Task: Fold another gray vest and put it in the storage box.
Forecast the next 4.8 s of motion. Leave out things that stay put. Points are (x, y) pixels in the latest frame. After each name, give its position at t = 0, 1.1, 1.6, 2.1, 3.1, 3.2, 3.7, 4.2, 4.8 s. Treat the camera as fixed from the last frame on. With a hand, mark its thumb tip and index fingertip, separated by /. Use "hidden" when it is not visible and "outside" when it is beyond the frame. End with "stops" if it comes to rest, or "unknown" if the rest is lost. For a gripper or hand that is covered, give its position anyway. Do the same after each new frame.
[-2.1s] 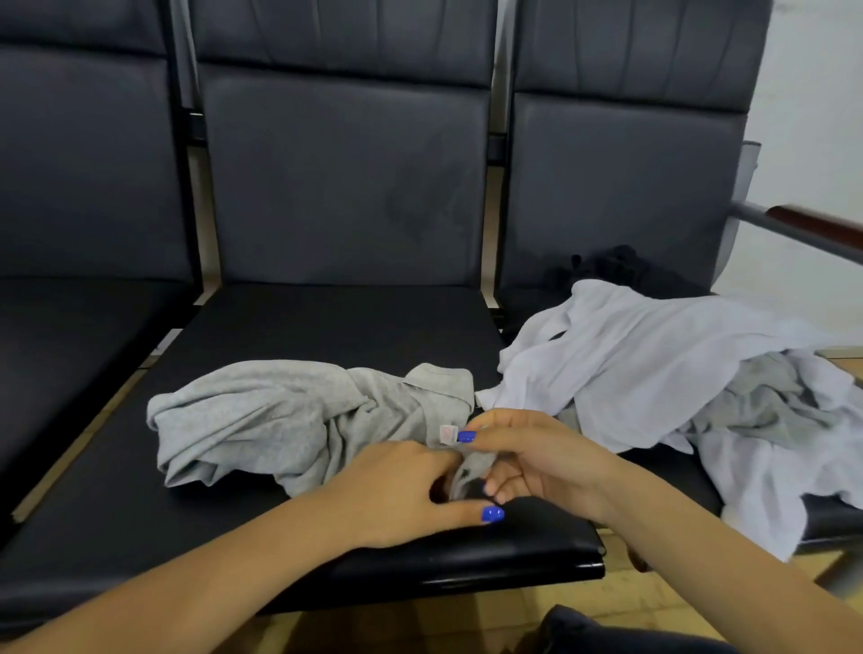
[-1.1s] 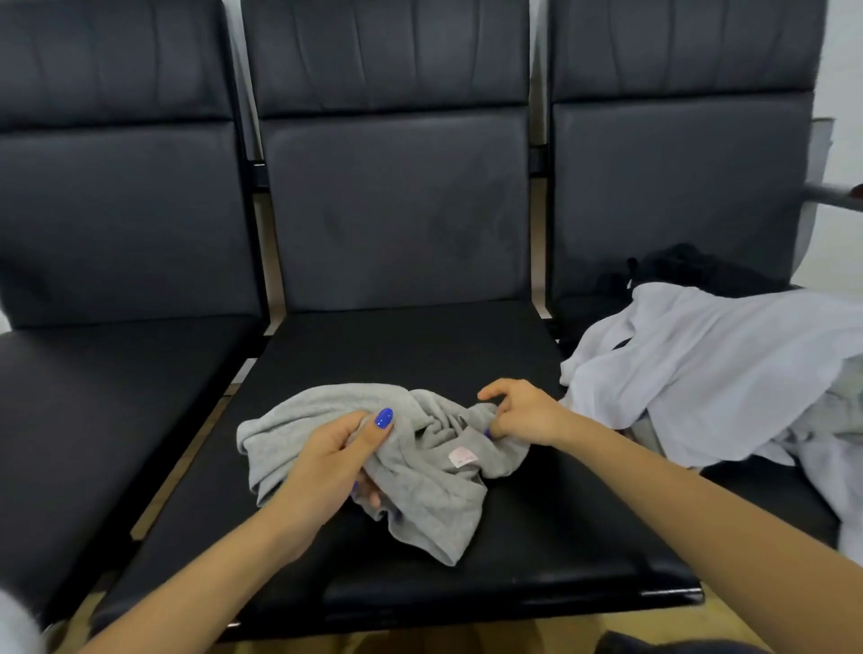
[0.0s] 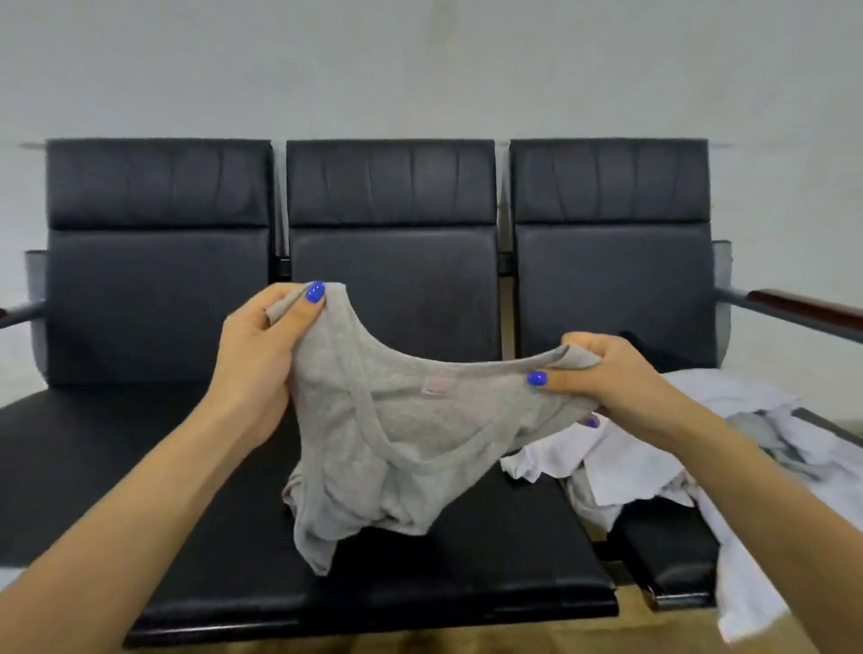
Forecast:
gray vest: (398, 445) (393, 513) (397, 474) (406, 474) (411, 527) (412, 531) (413, 539) (398, 537) (398, 535)
left hand: (324, 289)/(336, 295) (258, 284)/(267, 305) (316, 353)/(314, 354) (351, 378)/(357, 383) (341, 482)/(338, 451) (341, 500)/(323, 457) (281, 518)/(260, 536) (208, 521)/(232, 483) (289, 474)/(284, 458)
right hand: (526, 381)/(568, 379) (513, 299)/(538, 328) (447, 345)/(459, 346) (428, 375)/(437, 375) (542, 452)/(533, 440) (564, 455)/(557, 450) (507, 483)/(531, 485) (537, 474)/(539, 467) (443, 504)/(448, 474)

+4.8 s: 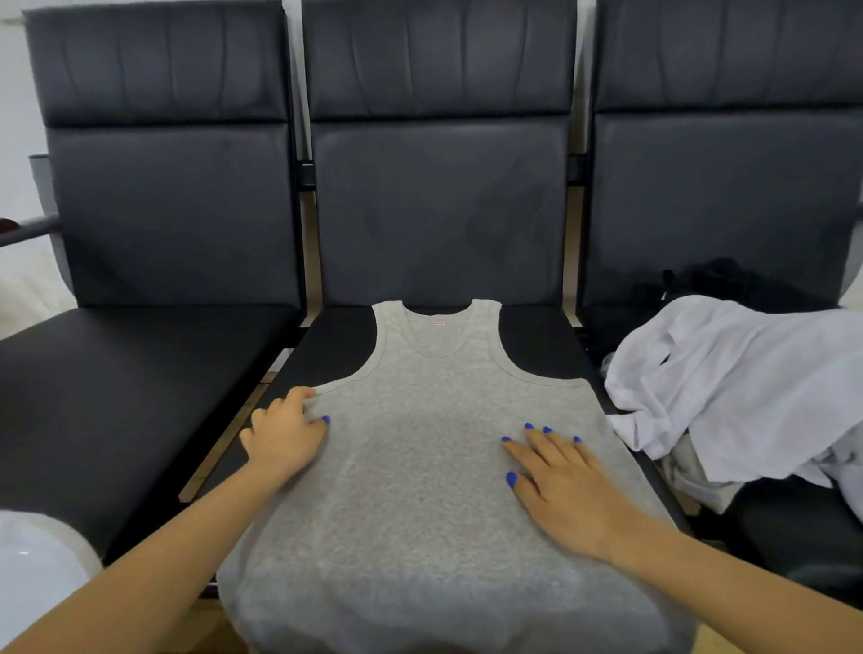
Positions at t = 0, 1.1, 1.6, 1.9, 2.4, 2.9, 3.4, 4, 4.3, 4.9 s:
gray vest: (442, 485) (447, 484) (449, 485) (446, 470) (439, 417) (437, 410) (445, 484) (456, 557) (454, 560) (452, 569)
left hand: (320, 414)/(314, 396) (299, 398)/(301, 378) (324, 418)/(313, 391) (358, 366)/(349, 353) (383, 309)/(368, 299) (380, 265)/(376, 261) (300, 293)/(304, 269) outside/(324, 634) (323, 465)/(308, 487) (256, 549)/(282, 540)
right hand: (501, 464)/(502, 426) (525, 429)/(530, 390) (588, 414)/(591, 376) (528, 381)/(532, 350) (484, 306)/(491, 296) (489, 279)/(496, 272) (579, 342)/(590, 322) (592, 605)/(598, 585) (573, 453)/(576, 449) (597, 485)/(582, 468)

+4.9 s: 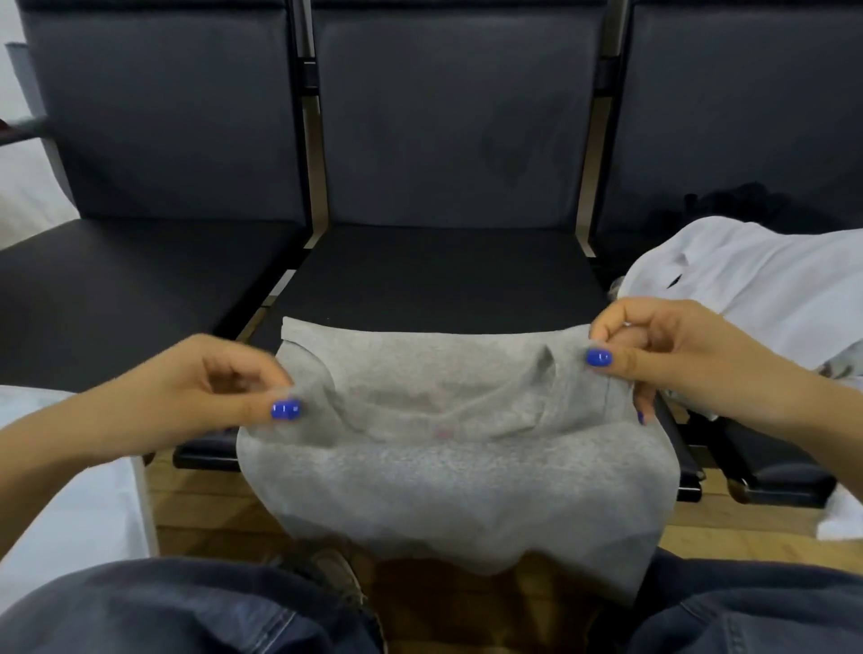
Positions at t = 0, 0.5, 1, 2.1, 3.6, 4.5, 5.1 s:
gray vest: (456, 445) (455, 440) (452, 440) (452, 410) (429, 305) (432, 318) (438, 328)
left hand: (277, 406)/(299, 409) (299, 335)/(307, 323) (311, 358)/(291, 343) (247, 304)/(232, 306) (247, 256)/(249, 239) (232, 355)/(257, 333) (283, 348)/(266, 348)
right hand: (601, 361)/(585, 358) (579, 337)/(571, 330) (567, 329)/(590, 339) (625, 302)/(631, 308) (593, 269)/(591, 265) (599, 363)/(584, 362) (599, 349)/(616, 345)

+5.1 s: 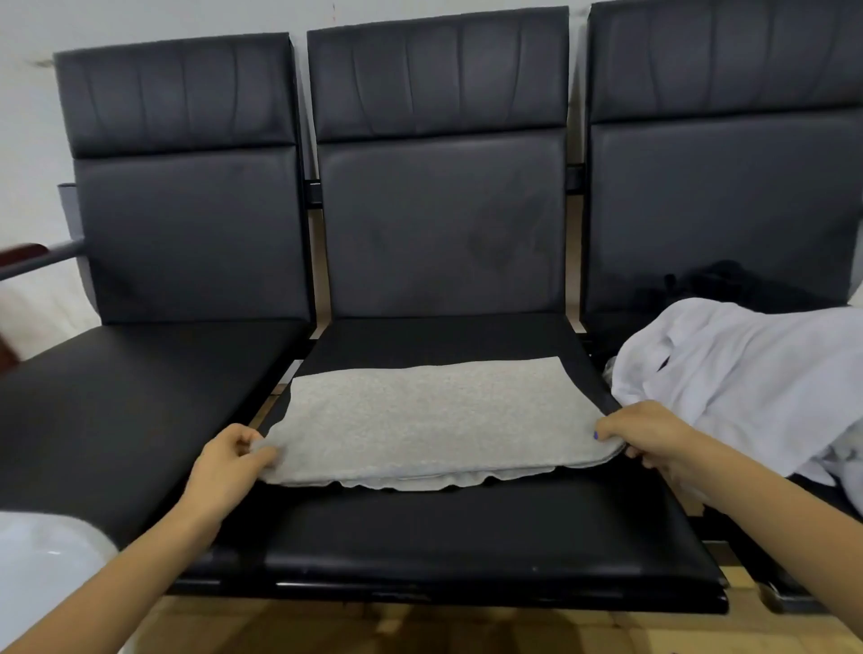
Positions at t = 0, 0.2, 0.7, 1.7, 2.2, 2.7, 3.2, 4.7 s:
gray vest: (434, 423) (438, 465) (442, 480) (355, 496) (358, 467) (353, 476) (354, 495) (377, 518)
left hand: (280, 453)/(264, 455) (272, 506)/(256, 477) (324, 420)/(332, 423) (290, 415)/(316, 399) (299, 449)/(306, 429) (263, 468)/(291, 426) (309, 407)/(292, 355) (413, 468)/(399, 414)
right hand: (597, 438)/(613, 434) (641, 442)/(638, 419) (648, 411)/(619, 381) (284, 482)/(252, 454) (305, 526)/(290, 479) (333, 605)/(274, 530) (367, 458)/(343, 465) (413, 438)/(441, 439)

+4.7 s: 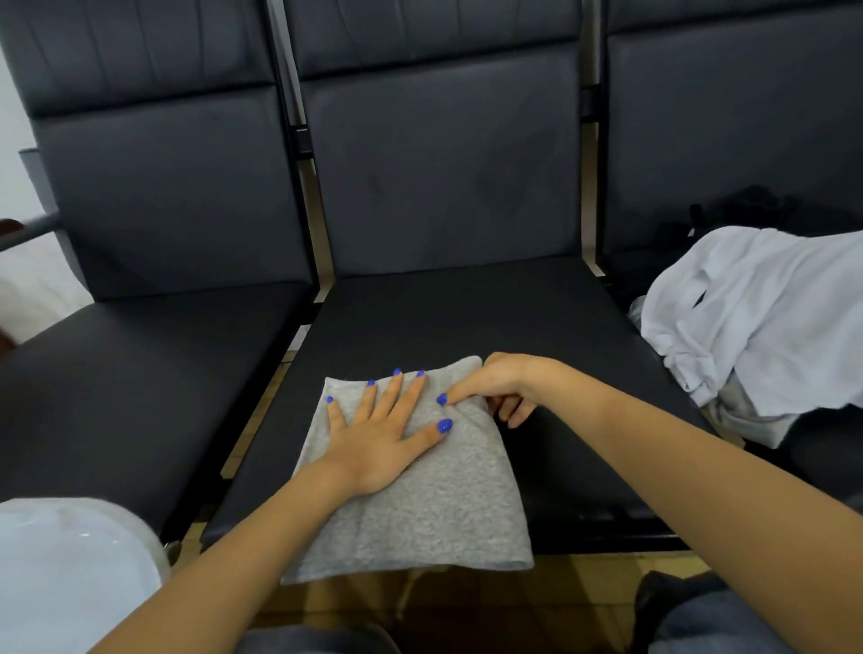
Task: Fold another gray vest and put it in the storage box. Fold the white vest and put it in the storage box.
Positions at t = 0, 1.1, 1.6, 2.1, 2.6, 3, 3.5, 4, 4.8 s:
gray vest: (415, 479) hidden hidden outside outside outside hidden hidden hidden
white vest: (762, 317) (762, 317) (762, 317) (762, 317) (762, 317) (762, 317) (762, 317) (762, 317) (797, 288)
right hand: (439, 394)/(466, 394) outside outside outside outside outside (263, 401)/(220, 378) (768, 399)/(753, 322) (840, 274)/(837, 279)

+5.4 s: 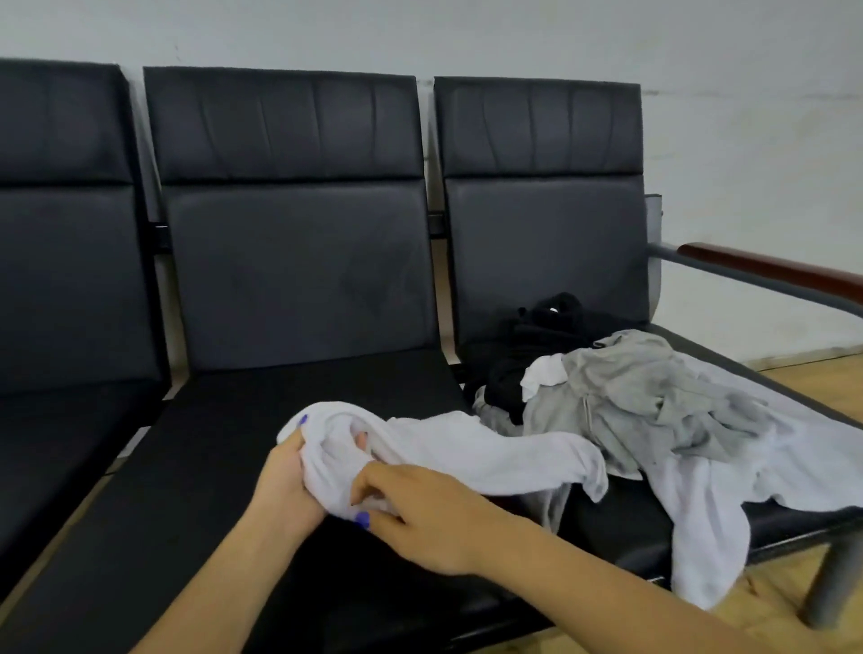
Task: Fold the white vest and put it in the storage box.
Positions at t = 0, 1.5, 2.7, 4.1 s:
white vest: (425, 452) (309, 515) (374, 521) (360, 514)
left hand: (318, 425)/(342, 426) (222, 425)/(193, 389) (294, 502)/(283, 471) (311, 454)/(306, 447)
right hand: (364, 504)/(352, 495) (431, 427)/(430, 444) (468, 410)/(482, 408) (431, 433)/(427, 434)

